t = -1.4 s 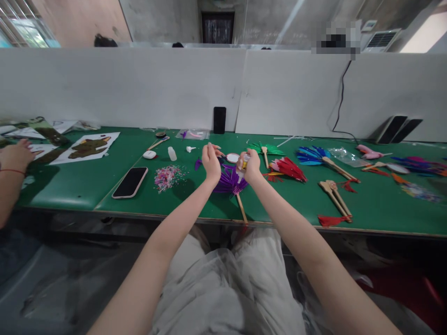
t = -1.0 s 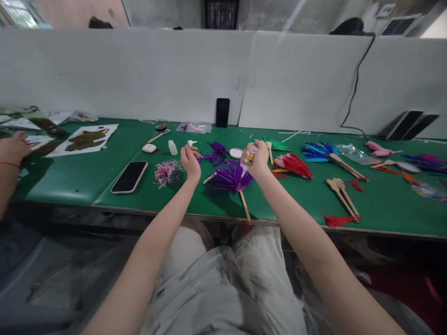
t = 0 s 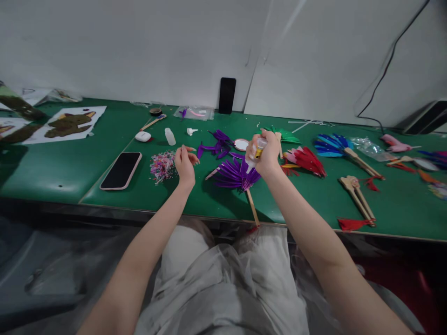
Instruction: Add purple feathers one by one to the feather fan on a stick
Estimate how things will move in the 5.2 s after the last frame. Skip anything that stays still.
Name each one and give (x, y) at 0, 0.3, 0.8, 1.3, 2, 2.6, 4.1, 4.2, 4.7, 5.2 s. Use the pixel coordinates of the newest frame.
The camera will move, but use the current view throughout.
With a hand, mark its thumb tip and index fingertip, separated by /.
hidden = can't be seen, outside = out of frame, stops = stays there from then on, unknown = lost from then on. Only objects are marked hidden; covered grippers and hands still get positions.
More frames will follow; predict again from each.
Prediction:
glue bottle with yellow label: (257, 153) (259, 154) (259, 157) (264, 160) (263, 160) (266, 157) (252, 156) (252, 161) (254, 156) (256, 148)
right hand: (262, 130)/(262, 144) (263, 132)/(263, 147) (264, 133)/(264, 149) (267, 138)/(267, 154) (268, 131)/(264, 156) (269, 128)/(261, 150) (254, 127)/(251, 152) (255, 131)/(251, 157) (258, 126)/(254, 150) (263, 116)/(256, 143)

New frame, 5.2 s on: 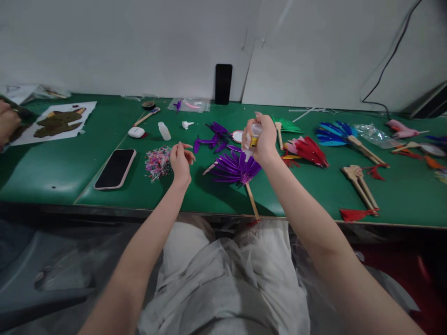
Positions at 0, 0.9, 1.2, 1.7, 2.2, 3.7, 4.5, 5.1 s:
glue bottle with yellow label: (254, 140) (246, 156) (261, 160) (252, 159) (263, 141) (253, 154) (296, 127) (284, 144)
left hand: (181, 140)/(189, 149) (180, 141)/(189, 149) (180, 141)/(189, 149) (179, 141)/(188, 149) (181, 141)/(189, 149) (181, 141)/(189, 150) (233, 148)/(228, 143) (268, 154)/(263, 149)
right hand: (260, 103)/(253, 134) (250, 124)/(247, 151) (266, 130)/(262, 155) (257, 127)/(252, 154) (271, 109)/(264, 135) (258, 126)/(255, 147) (339, 87)/(306, 117) (317, 119)/(286, 138)

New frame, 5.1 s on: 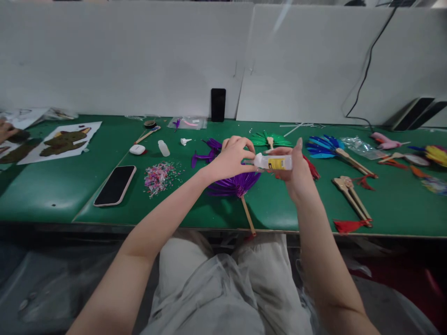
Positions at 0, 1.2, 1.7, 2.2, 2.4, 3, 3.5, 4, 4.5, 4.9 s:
glue bottle with yellow label: (271, 162) (259, 194) (259, 196) (306, 161) (318, 158) (278, 169) (278, 174) stops
purple feather fan on a stick: (236, 183) (236, 183) (236, 183) (236, 183) (236, 183) (250, 173) stops
left hand: (259, 170)/(255, 166) (229, 232)/(238, 223) (239, 240)/(248, 235) (256, 256)/(263, 239) (261, 255)/(260, 224) (272, 236)/(267, 207) (240, 217)/(232, 188) (262, 202)/(250, 182) (248, 200)/(239, 186) (223, 211)/(215, 184)
right hand: (297, 141)/(273, 156) (262, 190)/(259, 196) (260, 193)/(257, 195) (314, 165)/(294, 168) (301, 168)/(298, 161) (266, 174)/(270, 168) (268, 179)/(272, 176) stops

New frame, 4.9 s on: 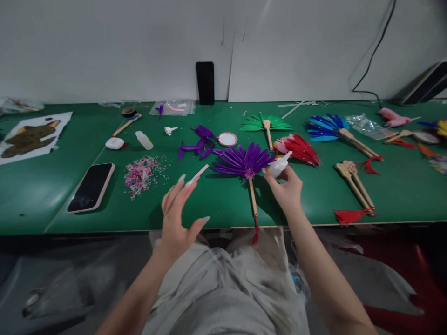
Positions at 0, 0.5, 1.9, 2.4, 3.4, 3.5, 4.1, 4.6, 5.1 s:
glue bottle with yellow label: (278, 167) (277, 167) (276, 168) (276, 167) (279, 166) (279, 166) (279, 167) (278, 165) (264, 130)
left hand: (209, 216)/(197, 186) (246, 230)/(240, 188) (256, 233)/(237, 195) (255, 229)/(234, 193) (248, 225)/(228, 192) (256, 226)/(233, 192) (263, 229)/(243, 193) (250, 222)/(232, 187) (233, 235)/(223, 200)
right hand: (265, 171)/(270, 169) (265, 171)/(270, 169) (264, 172)/(271, 168) (263, 171)/(270, 168) (265, 171)/(271, 168) (265, 171)/(272, 168) (265, 171)/(272, 168) (265, 170)/(271, 168) (253, 138)/(258, 135)

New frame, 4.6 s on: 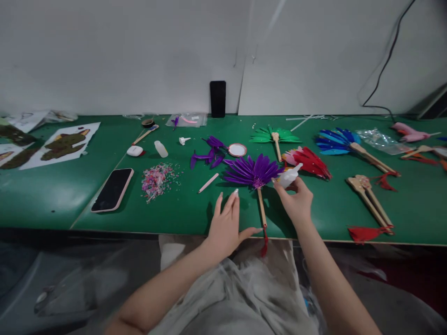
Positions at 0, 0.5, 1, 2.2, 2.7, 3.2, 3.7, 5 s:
glue bottle with yellow label: (288, 177) (274, 142) (264, 140) stops
left hand: (260, 231)/(242, 195) (242, 243)/(233, 207) (226, 248)/(231, 219) (247, 235)/(244, 201) (253, 240)/(247, 193) (250, 241)/(242, 192) (247, 238)/(238, 192) (254, 238)/(249, 193)
right hand: (275, 181)/(281, 179) (262, 150)/(268, 147) (256, 143)/(262, 143) (258, 207)/(265, 215) (260, 203)/(264, 212) stops

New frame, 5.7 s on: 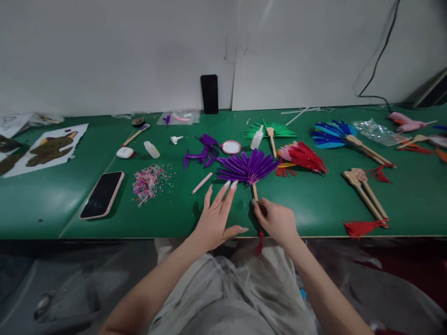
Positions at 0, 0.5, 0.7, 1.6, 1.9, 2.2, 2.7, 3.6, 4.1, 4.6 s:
left hand: (249, 233)/(239, 190) (250, 237)/(244, 195) (252, 240)/(245, 195) (253, 251)/(246, 198) (257, 249)/(250, 199) (257, 251)/(249, 198) (250, 255)/(242, 202) (251, 248)/(248, 203) (247, 251)/(242, 203) (243, 250)/(238, 201)

